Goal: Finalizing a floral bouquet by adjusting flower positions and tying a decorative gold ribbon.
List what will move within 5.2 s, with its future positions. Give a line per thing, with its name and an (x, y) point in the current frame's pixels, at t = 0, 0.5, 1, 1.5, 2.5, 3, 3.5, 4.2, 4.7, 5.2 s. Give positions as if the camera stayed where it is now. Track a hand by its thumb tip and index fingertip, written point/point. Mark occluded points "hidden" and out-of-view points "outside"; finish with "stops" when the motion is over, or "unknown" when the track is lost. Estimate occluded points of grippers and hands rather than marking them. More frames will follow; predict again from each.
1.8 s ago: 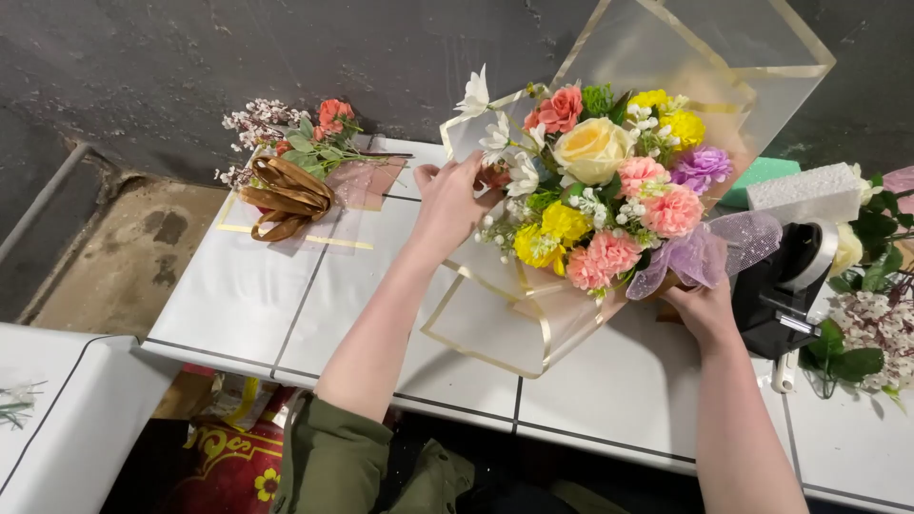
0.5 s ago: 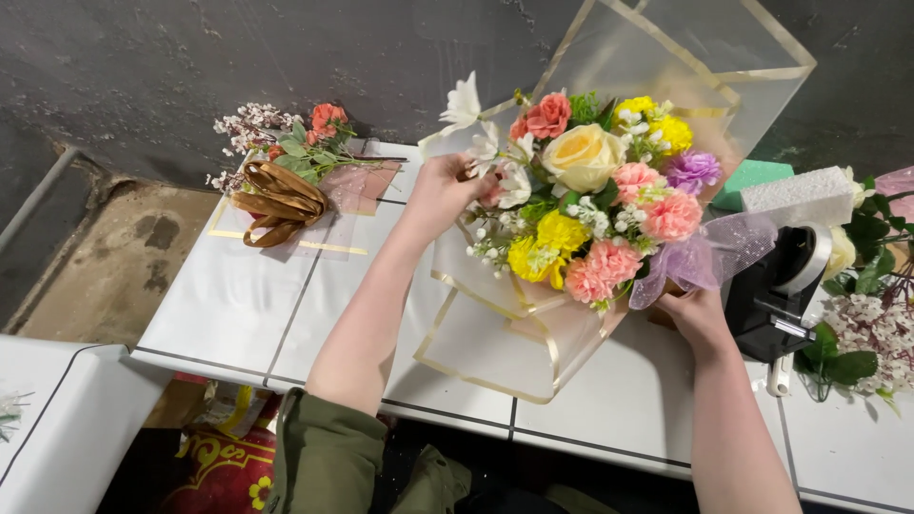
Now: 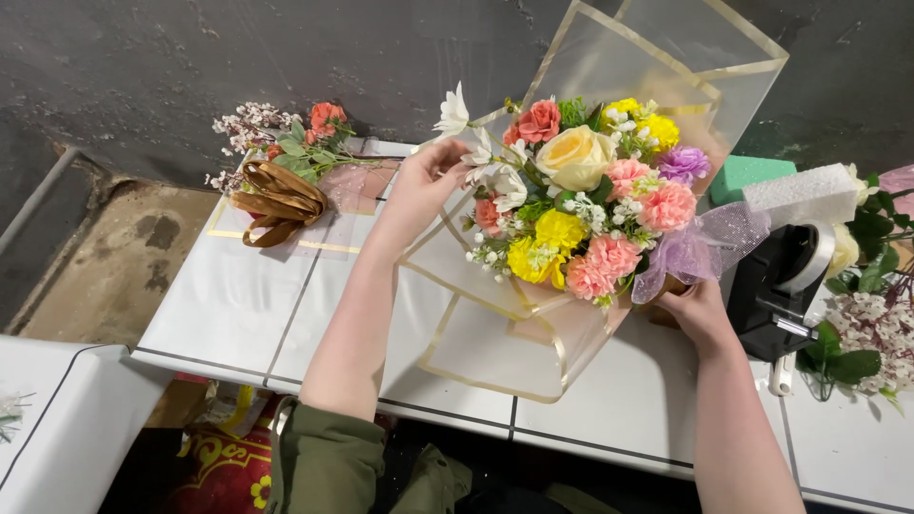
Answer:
wrapped flower bouquet with gold bow: (608, 196) (617, 191) (612, 192) (624, 190) (573, 212) (562, 205) (543, 241) (538, 232) (560, 218) (575, 203)
left hand: (471, 167)/(473, 150) (483, 233)/(465, 213) (472, 187)/(469, 177) (505, 267)/(501, 203) (518, 240)/(508, 196) (557, 405)/(570, 418) (495, 344)/(482, 292) (447, 264)/(408, 259) (407, 196)/(407, 202) (365, 190)/(373, 190)
right hand: (626, 301)/(654, 255) (631, 297)/(657, 256) (629, 300)/(648, 266) (639, 285)/(666, 248) (641, 285)/(663, 246) (643, 287)/(655, 238) (621, 331)/(631, 270) (614, 322)/(625, 258) (634, 313)/(656, 257) (629, 298)/(657, 248)

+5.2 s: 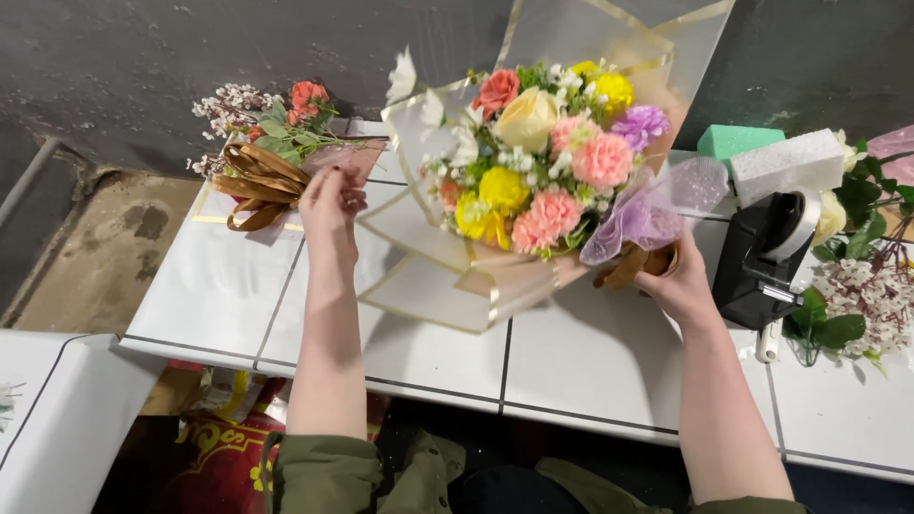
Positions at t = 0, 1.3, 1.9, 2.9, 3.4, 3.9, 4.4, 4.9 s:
wrapped flower bouquet with gold bow: (560, 178) (543, 169) (540, 209) (501, 218) (501, 210) stops
left hand: (346, 171)/(354, 171) (420, 186)/(417, 184) (368, 165)/(370, 172) (561, 300)/(540, 280) (533, 287)/(535, 286) (549, 286)/(549, 283) (557, 275)/(552, 268) (542, 277)/(547, 270)
right hand: (614, 273)/(642, 222) (606, 293)/(618, 247) (621, 292)/(624, 247) (635, 240)/(624, 220) (608, 202)/(612, 187) (605, 214)/(597, 228) (581, 219)/(581, 218) (584, 217)/(583, 222)

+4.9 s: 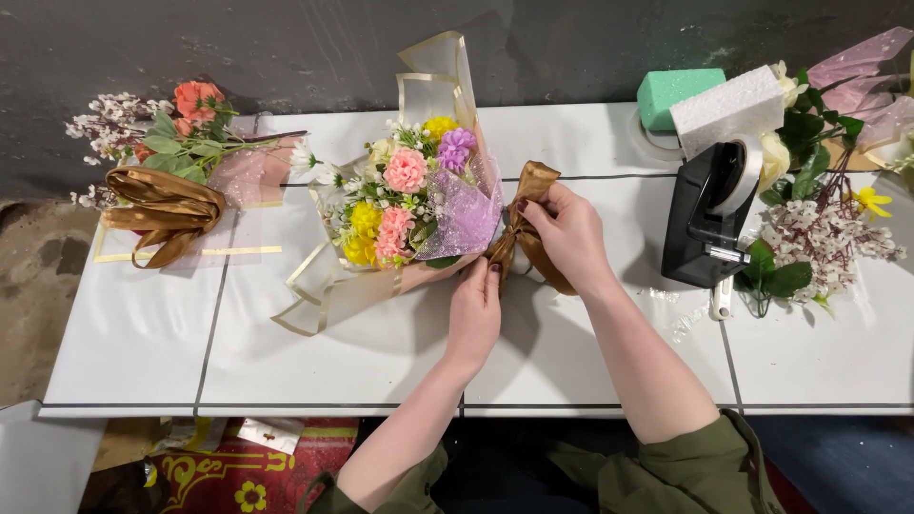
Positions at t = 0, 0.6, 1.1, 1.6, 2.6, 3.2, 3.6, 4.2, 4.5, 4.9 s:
left hand: (491, 271)/(497, 261) (496, 269)/(496, 258) outside outside (524, 272)/(528, 268) (521, 238)/(534, 224) (523, 234)/(526, 234) (521, 236)/(528, 233) (500, 232)/(512, 222) (508, 228)/(515, 221)
right hand: (524, 203)/(525, 208) (525, 204)/(527, 211) (580, 219)/(565, 217) (564, 230)/(561, 229) (584, 189)/(579, 199) (529, 195)/(532, 185) (528, 193)/(529, 187) (533, 191)/(534, 191) (583, 208)/(579, 195) (561, 246)/(559, 236)

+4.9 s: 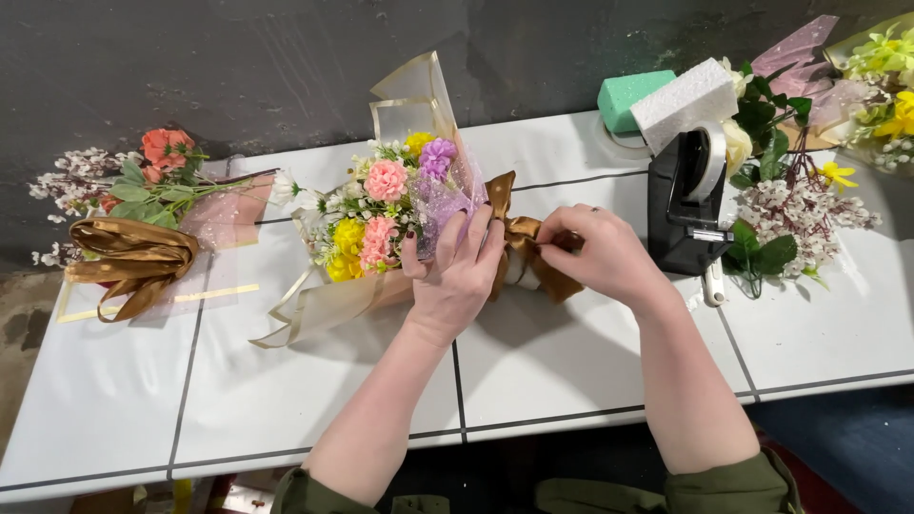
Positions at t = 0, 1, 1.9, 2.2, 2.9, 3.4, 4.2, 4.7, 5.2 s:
left hand: (490, 236)/(497, 230) (517, 250)/(523, 247) (520, 257)/(528, 254) (518, 257)/(528, 254) (523, 261)/(523, 251) (521, 262)/(520, 252) (490, 253)/(483, 253) (491, 248)/(480, 250) (479, 251)/(480, 263)
right hand: (547, 252)/(543, 242) (584, 216)/(593, 184) (590, 204)/(578, 218) (561, 202)/(564, 194) (590, 190)/(566, 194) (513, 205)/(518, 192) (496, 236)/(501, 228) (488, 228)/(496, 223) (503, 219)/(512, 223)

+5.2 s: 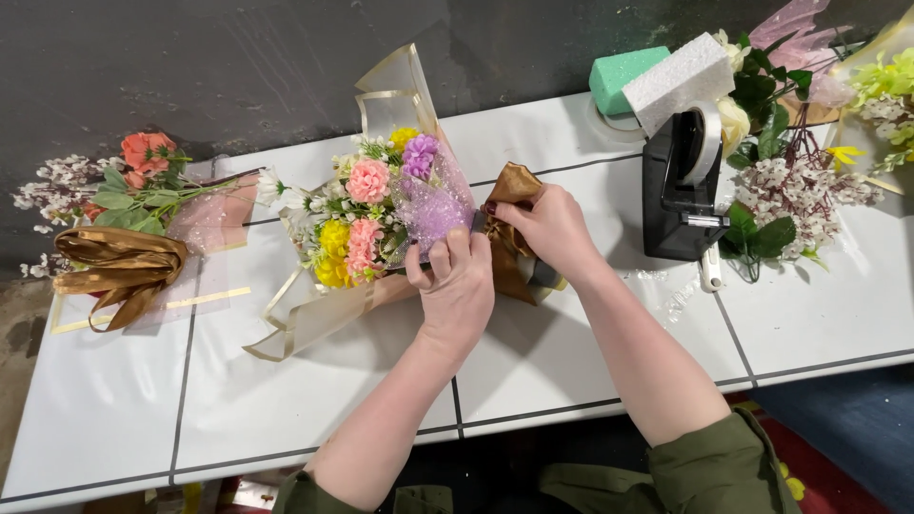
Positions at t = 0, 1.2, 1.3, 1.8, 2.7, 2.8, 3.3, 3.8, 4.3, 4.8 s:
wrapped flower bouquet with gold bow: (403, 217) (402, 217) (404, 216) (402, 218) (413, 225) (405, 238) (370, 260) (383, 231) (414, 221) (413, 216)
left hand: (470, 244)/(472, 257) (477, 253)/(470, 250) (474, 252)/(472, 248) (476, 251)/(472, 249) (514, 349)/(495, 315) (475, 348)/(445, 307) (390, 379)/(314, 308) (355, 368)/(289, 280) (329, 285)/(302, 197) (330, 288)/(311, 199)
right hand: (495, 209)/(504, 213) (562, 224)/(558, 214) (571, 222)/(572, 200) (550, 253)/(554, 246) (546, 194)/(557, 221) (535, 224)/(527, 262) (567, 243)/(550, 262) (592, 188)/(576, 187) (567, 196)/(563, 186) (565, 180)/(565, 142)

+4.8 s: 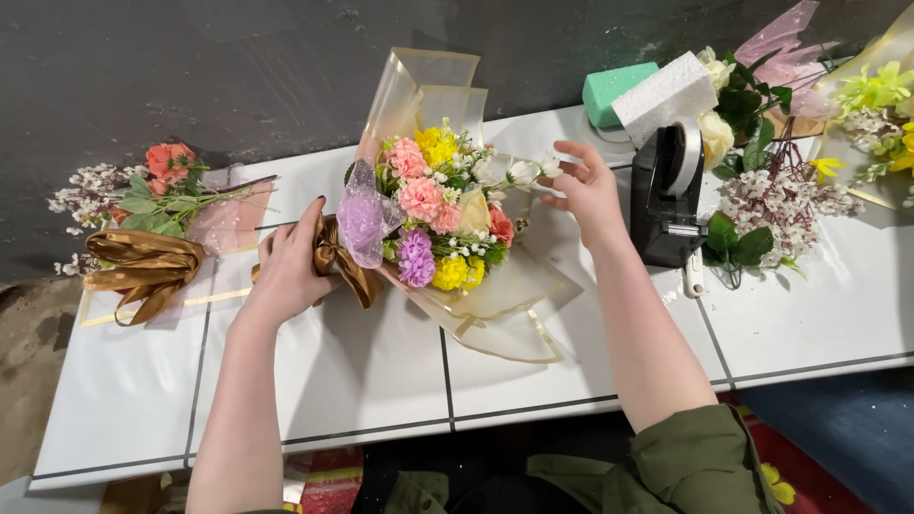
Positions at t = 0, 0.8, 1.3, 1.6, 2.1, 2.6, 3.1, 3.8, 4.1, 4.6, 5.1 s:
wrapped flower bouquet with gold bow: (414, 217) (421, 216) (431, 219) (433, 217) (435, 221) (430, 214) stops
left hand: (336, 283)/(319, 201) (342, 285)/(328, 205) (352, 286)/(336, 207) (353, 288)/(338, 209) (353, 288)/(341, 209) (412, 182)/(438, 145) (505, 182)/(507, 179) (506, 184)/(508, 195) (506, 189)/(509, 196) (506, 189)/(511, 203) (512, 193)/(518, 203)
right hand: (556, 185)/(556, 149) (518, 186)/(521, 197) (514, 193)/(514, 169) (524, 190)/(525, 156) (538, 189)/(523, 167) (535, 191)/(532, 169) (535, 192)/(535, 173) (535, 198)/(529, 168) (530, 209)/(527, 180) (529, 201)/(539, 196) (525, 213)/(539, 201)

